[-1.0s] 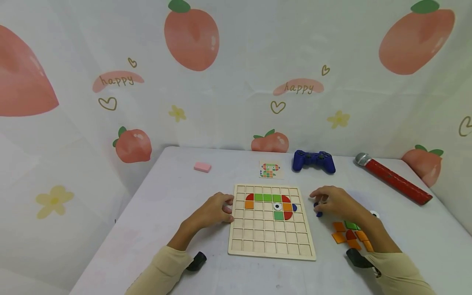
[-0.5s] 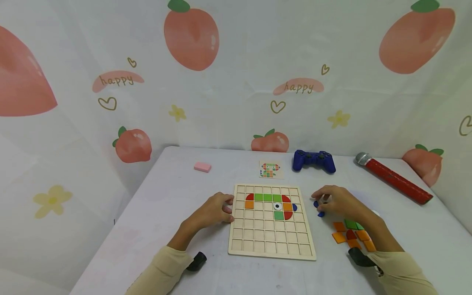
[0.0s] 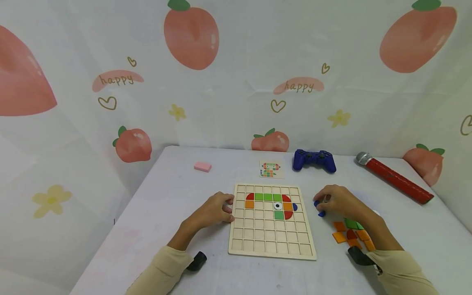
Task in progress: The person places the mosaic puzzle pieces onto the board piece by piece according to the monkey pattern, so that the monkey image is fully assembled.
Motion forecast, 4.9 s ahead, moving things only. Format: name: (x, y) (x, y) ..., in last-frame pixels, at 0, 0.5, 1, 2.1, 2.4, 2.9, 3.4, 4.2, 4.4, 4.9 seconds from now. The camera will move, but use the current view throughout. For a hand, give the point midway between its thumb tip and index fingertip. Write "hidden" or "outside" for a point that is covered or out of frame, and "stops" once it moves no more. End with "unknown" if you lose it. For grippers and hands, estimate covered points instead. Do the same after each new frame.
blue semicircle tile: (316, 203) (301, 201) (278, 199) (242, 204) stops
right hand: (314, 206) (298, 203) (275, 202) (239, 208) (238, 208) (238, 209) (240, 208) (260, 206) (271, 205) (299, 204)

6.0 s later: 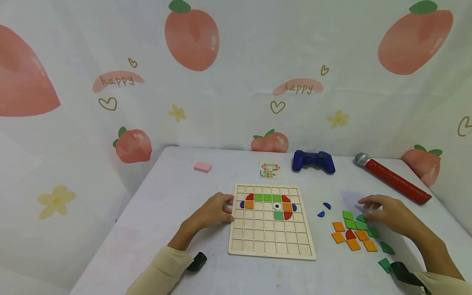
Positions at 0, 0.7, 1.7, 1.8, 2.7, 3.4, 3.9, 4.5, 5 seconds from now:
white eye tile: hidden (374, 216) (328, 202) (318, 201) (271, 204) (259, 205) stops
right hand: (362, 212) (374, 218) (326, 206) (316, 204) (268, 206) (255, 209) (254, 208) (255, 208) (268, 207)

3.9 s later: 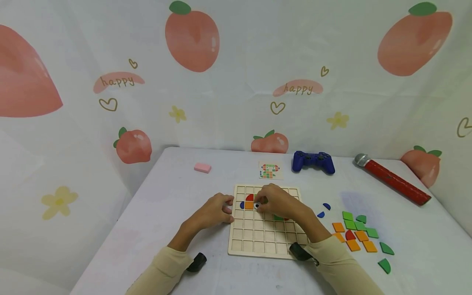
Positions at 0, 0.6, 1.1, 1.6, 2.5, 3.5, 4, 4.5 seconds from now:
red quarter-circle tile: (350, 235) (350, 235) (350, 235) (350, 235) (350, 235) (346, 231) (345, 230) (337, 224)
right hand: (254, 209) (255, 208) (268, 208) (298, 214) (342, 230) (344, 232) (343, 232) (336, 228)

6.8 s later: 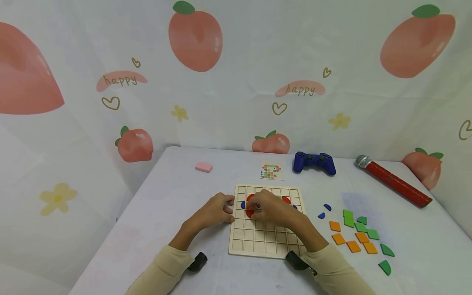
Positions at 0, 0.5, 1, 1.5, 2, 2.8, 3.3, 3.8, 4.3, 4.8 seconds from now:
light green square tile: (348, 214) (348, 214) (348, 214) (348, 214) (348, 214) (348, 214) (347, 208) (345, 204) (328, 199) (299, 201)
right hand: (247, 217) (248, 217) (258, 209) (285, 198) (314, 199) (345, 208) (345, 209) (345, 208) (326, 203) (297, 204)

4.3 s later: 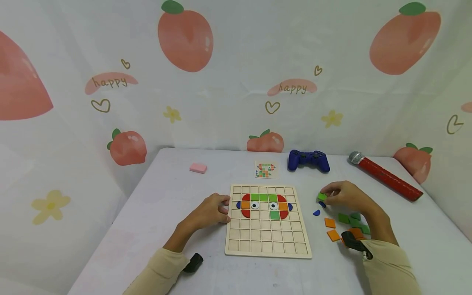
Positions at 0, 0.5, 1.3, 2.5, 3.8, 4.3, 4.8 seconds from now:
light green square tile: (322, 197) (294, 199) (263, 208) (255, 214) stops
right hand: (321, 200) (292, 202) (262, 211) (253, 218) (300, 214) (324, 223) (329, 226)

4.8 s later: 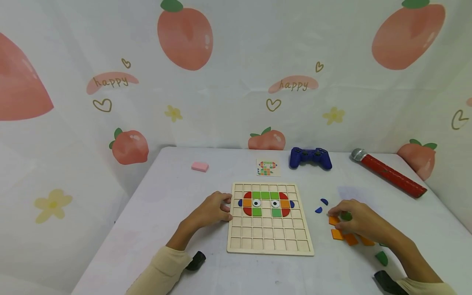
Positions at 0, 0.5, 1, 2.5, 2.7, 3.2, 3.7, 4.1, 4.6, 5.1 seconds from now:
orange square tile: (333, 220) (333, 219) (314, 216) (259, 220) stops
right hand: (331, 224) (331, 222) (312, 220) (255, 224) (254, 223) (256, 223) (277, 221) (303, 225) (326, 233) (334, 239)

